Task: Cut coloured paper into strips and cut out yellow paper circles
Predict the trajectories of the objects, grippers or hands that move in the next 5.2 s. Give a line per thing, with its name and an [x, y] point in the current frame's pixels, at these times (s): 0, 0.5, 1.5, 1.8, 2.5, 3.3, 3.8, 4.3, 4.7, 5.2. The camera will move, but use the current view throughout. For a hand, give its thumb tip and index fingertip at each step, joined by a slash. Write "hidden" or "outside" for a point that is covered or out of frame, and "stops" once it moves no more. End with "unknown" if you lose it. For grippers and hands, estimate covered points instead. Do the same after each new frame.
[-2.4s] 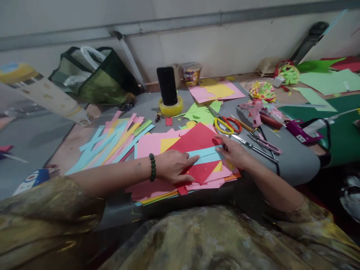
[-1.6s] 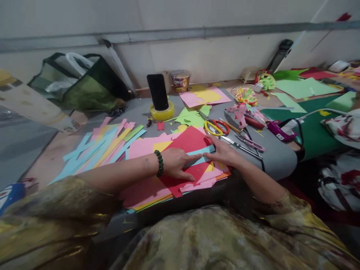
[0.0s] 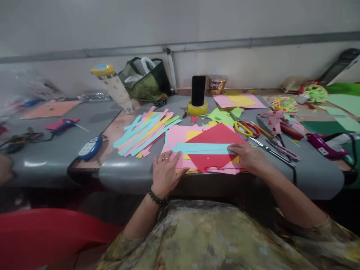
black-handled metal scissors: [270, 151] [270, 151] [270, 151] [269, 150] [285, 148] [257, 151] [258, 153] [257, 155] [251, 153] [246, 155]
left hand: [185, 164]/[180, 151] [187, 167]/[178, 151] [184, 166]/[176, 149] [210, 157]/[208, 146] [212, 147]/[217, 145] [213, 144]/[221, 138] [224, 164]/[226, 147] stops
right hand: [235, 154]/[225, 150] [230, 152]/[218, 149] [248, 150]/[242, 146] [269, 151]/[270, 150] [290, 153]/[289, 158] [259, 150]/[256, 151] [261, 154]/[256, 155] [262, 155]/[257, 156] [257, 154]/[251, 156] [249, 155]/[244, 155]

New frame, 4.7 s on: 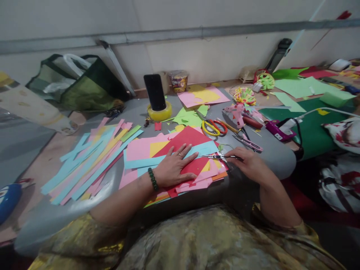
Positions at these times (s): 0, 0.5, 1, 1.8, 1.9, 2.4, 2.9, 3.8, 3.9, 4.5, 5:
light blue paper sheet: [174, 157] [175, 157] [179, 158] [179, 159] [180, 159] [187, 159] [188, 158] [184, 160] [185, 160] [182, 161] [181, 161]
black-handled metal scissors: [222, 157] [217, 160] [212, 157] [202, 162] [203, 163] [209, 159] [204, 164] [192, 169] [192, 169] [181, 172] [170, 178]
left hand: [197, 177]/[198, 154] [197, 176]/[197, 154] [192, 177]/[191, 152] [189, 184]/[187, 154] [192, 183]/[189, 154] [184, 185]/[184, 158] [184, 185]/[183, 158] [167, 194]/[171, 161] [167, 194]/[172, 161] [157, 201]/[172, 162] [146, 200]/[171, 162]
right hand: [226, 158]/[222, 160] [220, 160]/[216, 161] [217, 158]/[213, 159] [208, 163]/[204, 164] [209, 163]/[205, 164] [212, 160]/[208, 160] [207, 163]/[204, 166] [197, 168]/[193, 170] [197, 168]/[193, 171] [186, 171]/[183, 174] [177, 176]/[175, 178]

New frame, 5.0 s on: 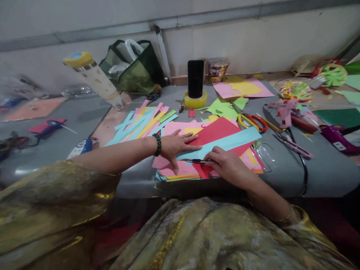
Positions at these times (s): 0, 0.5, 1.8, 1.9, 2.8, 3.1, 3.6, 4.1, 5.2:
light blue paper sheet: [219, 146] [227, 142] [227, 142] [227, 142] [229, 139] [227, 139] [222, 143] [201, 148] [190, 150]
narrow light blue paper strip: hidden [185, 154] [149, 121] [142, 126] stops
black-handled metal scissors: [200, 161] [219, 163] [275, 148] stops
left hand: [177, 174]/[201, 148] [182, 173]/[200, 147] [142, 123]/[146, 125] [136, 128]/[140, 130] [197, 158]/[202, 155] [207, 154]/[200, 152] [190, 154]/[193, 156] [175, 155]/[177, 158] [171, 153]/[169, 153]
right hand: [207, 161]/[204, 163] [230, 162]/[227, 166] [276, 149]/[274, 152] [276, 150]/[275, 153] [225, 151]/[220, 147] [220, 146]/[215, 147] [216, 149]/[214, 150] [216, 150]/[212, 154] [217, 146]/[219, 150]

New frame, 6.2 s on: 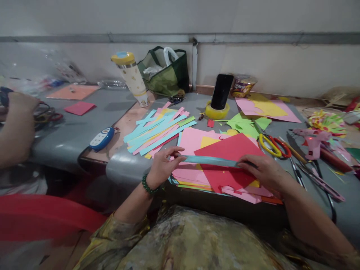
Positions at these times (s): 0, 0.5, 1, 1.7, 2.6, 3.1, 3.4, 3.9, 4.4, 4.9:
light blue paper sheet: [210, 160] [214, 161] [223, 158] [224, 158] [225, 157] [227, 156] [227, 157] [224, 159] [219, 160] [219, 161]
left hand: [185, 156]/[185, 151] [180, 154]/[179, 156] [187, 156]/[180, 153] [185, 156]/[178, 148] [187, 158]/[177, 145] [190, 156]/[179, 144] [188, 156]/[180, 146] [187, 156]/[185, 146] [183, 157]/[190, 153] [184, 158]/[196, 152]
right hand: [238, 164]/[237, 167] [247, 171]/[240, 167] [262, 161]/[260, 164] [266, 157]/[261, 162] [268, 155]/[264, 159] [268, 155]/[265, 159] [269, 154]/[266, 160] [262, 155]/[265, 165] [250, 159]/[260, 167] [251, 160]/[257, 167]

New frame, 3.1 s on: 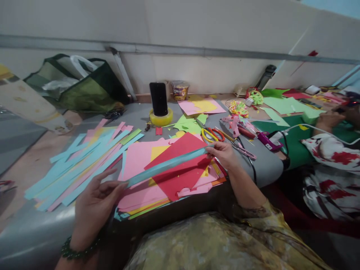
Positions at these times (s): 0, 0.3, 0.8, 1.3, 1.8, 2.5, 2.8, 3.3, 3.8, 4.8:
left hand: [130, 180]/[117, 171] [130, 181]/[119, 172] [130, 181]/[128, 169] [130, 182]/[140, 173] [133, 182]/[148, 168] [156, 181]/[168, 174] [165, 178]/[175, 170] [180, 175]/[187, 165] [188, 171]/[196, 158] [158, 195]/[147, 181]
right hand: [203, 148]/[205, 151] [203, 147]/[206, 151] [199, 149]/[207, 156] [198, 154]/[206, 157] [200, 154]/[205, 158] [200, 154]/[204, 157] [200, 154]/[203, 157] [199, 154]/[202, 156] [198, 155]/[199, 149] [205, 152]/[201, 145]

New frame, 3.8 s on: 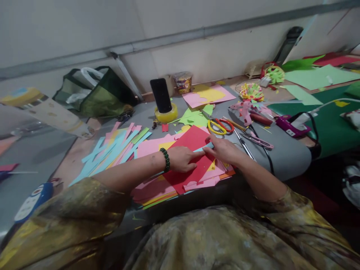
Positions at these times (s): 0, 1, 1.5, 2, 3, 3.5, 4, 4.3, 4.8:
light blue paper sheet: [182, 156] [179, 162] [176, 163] [174, 162] [175, 163] [175, 162] [173, 162] [173, 163] [175, 160]
black-handled metal scissors: [245, 146] [245, 146] [245, 146] [241, 141] [254, 151] [238, 160] [235, 161] [234, 161] [227, 153]
left hand: [195, 165]/[203, 152] [167, 188]/[157, 175] [128, 186]/[127, 193] [208, 171]/[208, 152] [201, 153]/[203, 155] [204, 154]/[207, 150] [208, 157]/[213, 148] [208, 157]/[214, 148] [206, 156]/[209, 142]
right hand: [205, 148]/[206, 142] [212, 144]/[209, 138] [212, 145]/[208, 137] [243, 143]/[242, 143] [260, 158]/[261, 157] [243, 161]/[240, 162] [239, 162]/[234, 162] [238, 161]/[233, 162] [229, 153]/[226, 153]

